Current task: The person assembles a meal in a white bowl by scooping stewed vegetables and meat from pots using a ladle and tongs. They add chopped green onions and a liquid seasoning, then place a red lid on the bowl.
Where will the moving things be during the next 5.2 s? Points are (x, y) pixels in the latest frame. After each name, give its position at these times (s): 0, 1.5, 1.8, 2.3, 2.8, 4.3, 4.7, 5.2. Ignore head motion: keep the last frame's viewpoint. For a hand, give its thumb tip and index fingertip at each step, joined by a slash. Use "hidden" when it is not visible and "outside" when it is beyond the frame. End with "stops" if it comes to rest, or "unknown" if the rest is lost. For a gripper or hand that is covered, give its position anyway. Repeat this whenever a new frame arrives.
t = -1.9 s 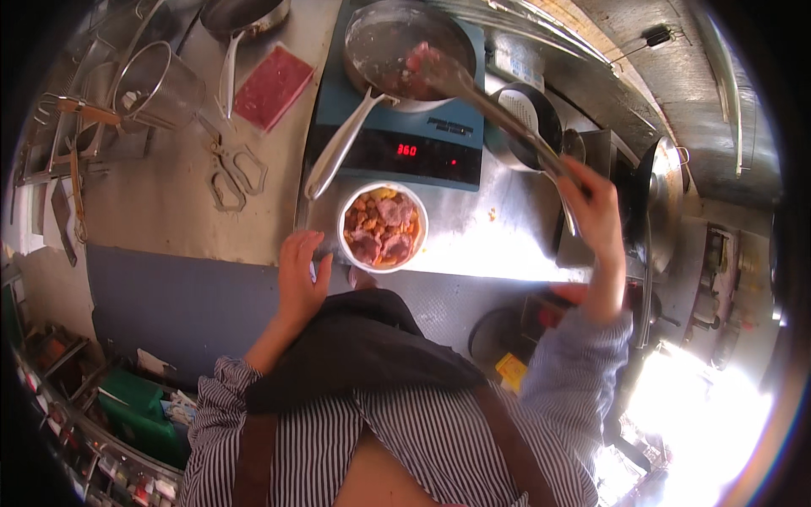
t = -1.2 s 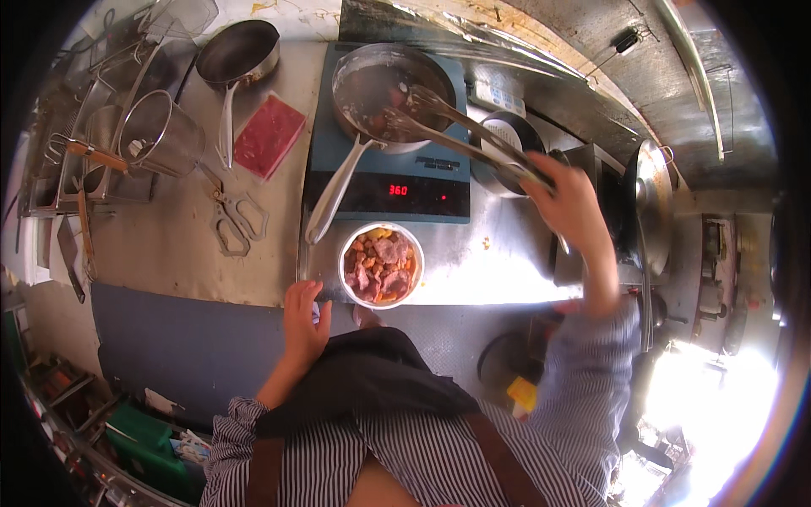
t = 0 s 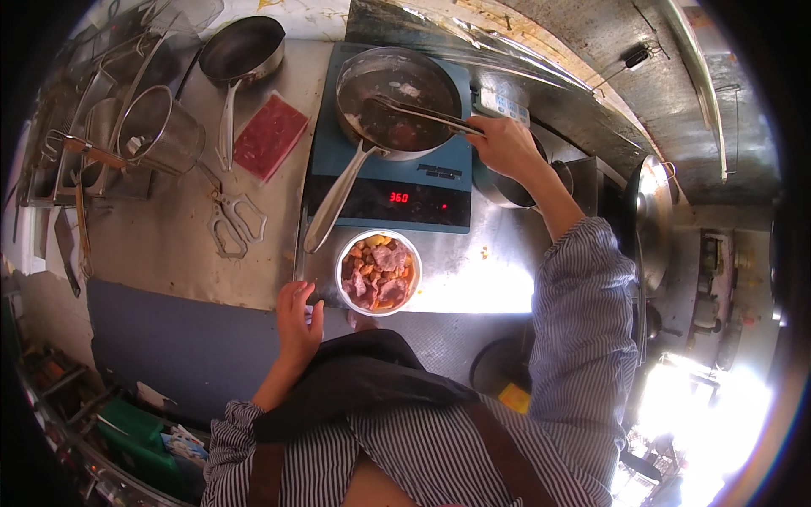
metal tongs: (428, 114) (439, 306) (492, 191) (456, 106) (431, 110) (425, 115) (439, 98) (451, 129)
left hand: (318, 304)/(312, 286) (332, 312)/(332, 293) (325, 311)/(321, 293) (320, 302)/(315, 284) (320, 298)/(315, 280) (312, 308)/(307, 292) stops
right hand: (471, 136)/(470, 124) (472, 346)/(477, 326) (536, 250)/(543, 229) (501, 120)/(499, 113) (466, 133)/(472, 122) (465, 142)/(469, 124) (485, 123)/(484, 123) (491, 144)/(489, 139)

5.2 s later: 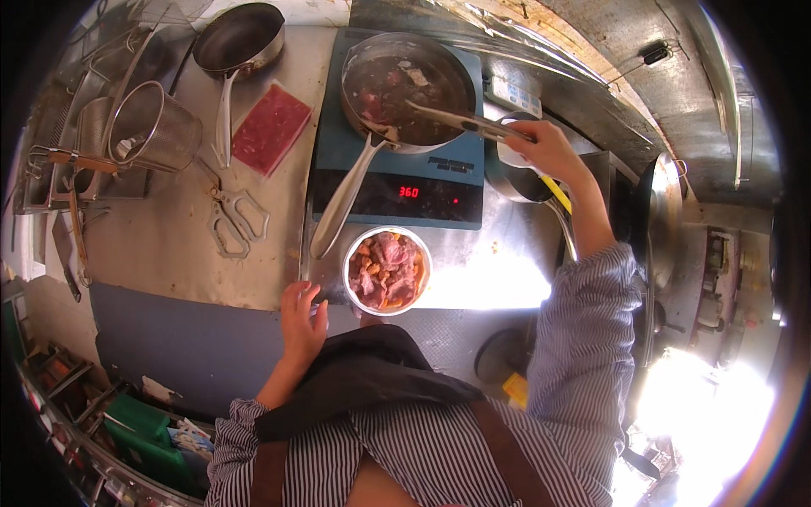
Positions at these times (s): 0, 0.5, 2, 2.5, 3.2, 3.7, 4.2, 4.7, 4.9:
metal tongs: (466, 122) (449, 88) (468, 324) (497, 164) (431, 101) (447, 90) (484, 260) (527, 192) (503, 120)
left hand: (323, 305)/(317, 289) (326, 302)/(321, 286) (342, 309)/(340, 299) (319, 303)/(317, 299) (320, 302)/(319, 297) (317, 304)/(317, 299) (323, 303)/(321, 300) (327, 307)/(325, 301) (333, 305)/(332, 297)
right hand: (509, 140)/(506, 133) (492, 113)/(493, 100) (508, 363)/(514, 340) (546, 222)/(554, 199) (472, 120)/(472, 106) (497, 119)/(494, 105) (540, 314)/(543, 294) (572, 255)/(579, 231) (539, 144)/(541, 131)

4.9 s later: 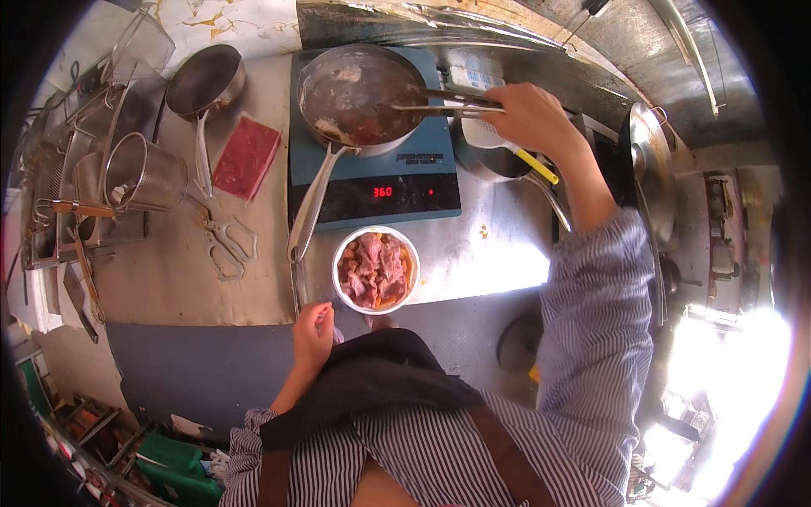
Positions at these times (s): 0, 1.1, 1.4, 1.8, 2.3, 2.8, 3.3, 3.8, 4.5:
metal tongs: (450, 103) (435, 111) (434, 79) (438, 83) (468, 71) (464, 65) (439, 100) (442, 95) (449, 101)
left hand: (329, 311)/(327, 305) (331, 307)/(330, 302) (331, 309)/(329, 302) (382, 281)/(381, 265) (450, 236)/(441, 198) (452, 235)/(447, 198) (417, 253)/(412, 218) (446, 240)/(443, 206) (400, 277)/(403, 246)
right hand: (490, 116)/(492, 104) (478, 109)/(475, 100) (487, 89)/(484, 76) (476, 96)/(476, 82) (508, 92)/(510, 73) (517, 89)/(516, 69) (479, 102)/(482, 95) (484, 96)/(482, 87) (504, 122)/(495, 118)

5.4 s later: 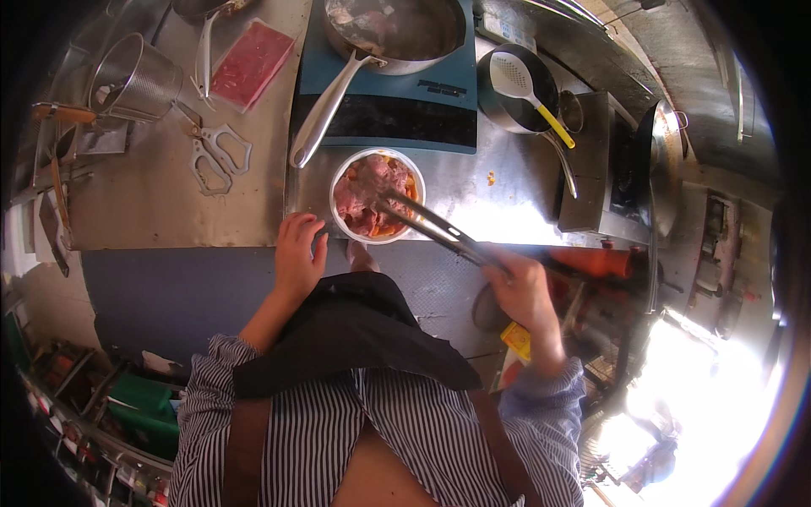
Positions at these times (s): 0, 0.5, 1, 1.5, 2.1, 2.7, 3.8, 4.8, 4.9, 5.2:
metal tongs: (438, 229) (467, 44) (478, 34) (462, 232) (483, 50) (462, 15) (479, 220) (462, 33) (463, 34) (482, 31)
small piece of meat: hidden hidden outside (382, 198) hidden hidden hidden hidden hidden hidden
right hand: (487, 270)/(489, 245) (520, 71)/(524, 57) (528, 57)/(524, 45) (525, 260)/(520, 241) (530, 65)/(530, 49) (513, 24)/(510, 17) (547, 240)/(538, 215) (508, 42)/(504, 34) (509, 43)/(504, 34) (533, 51)/(530, 40)

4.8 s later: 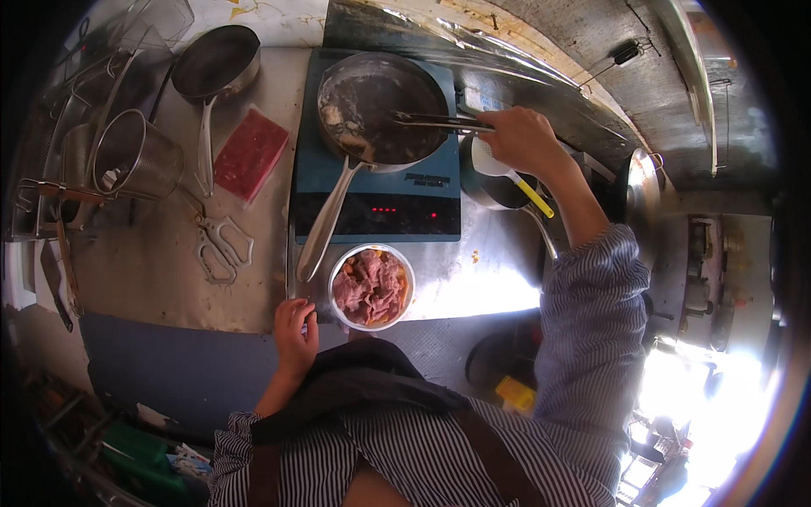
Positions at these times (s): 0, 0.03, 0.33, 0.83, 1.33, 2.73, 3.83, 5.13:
metal tongs: (444, 122) (445, 123) (462, 121) (435, 130) (496, 209) (406, 124) hidden hidden
white bowl of stew and meat: (371, 286) (371, 286) (371, 286) (371, 286) (371, 286) (369, 284) outside (548, 463)
right hand: (487, 135)/(483, 124) (488, 135)/(483, 125) (510, 145)/(507, 132) (475, 151)/(473, 138) (559, 268)/(559, 242) (408, 287)/(402, 286) outside (538, 468)/(535, 465)

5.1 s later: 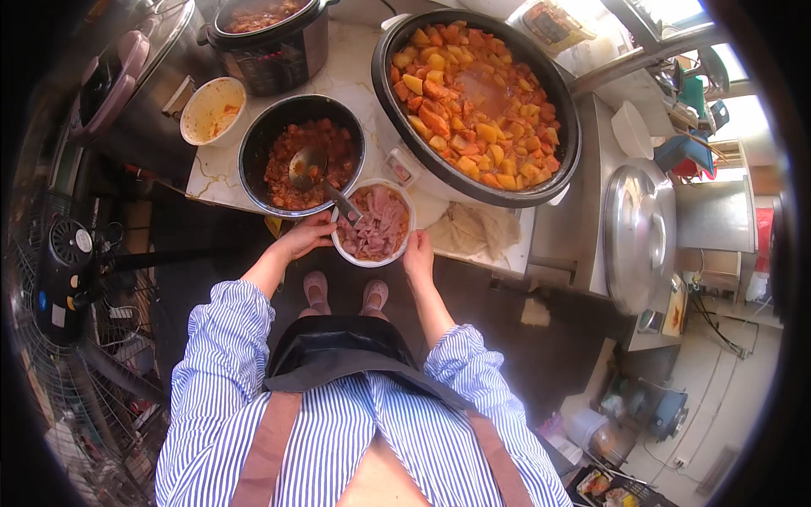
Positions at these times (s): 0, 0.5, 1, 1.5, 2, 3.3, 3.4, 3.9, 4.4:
metal ladle: (326, 186) (326, 186) (340, 171) (543, 123) (532, 122) (457, 271) (450, 272) (438, 261) (455, 269)
left hand: (333, 225)/(335, 225) (335, 231)/(339, 231) (341, 239)/(346, 238) stops
right hand: (409, 231)/(405, 232) (401, 232)/(411, 211) (373, 213)/(366, 207) (584, 142)/(569, 138) (572, 134)/(559, 132) (507, 301)/(494, 296) (492, 303)/(482, 299) (471, 297)/(466, 293) (520, 300)/(506, 295)

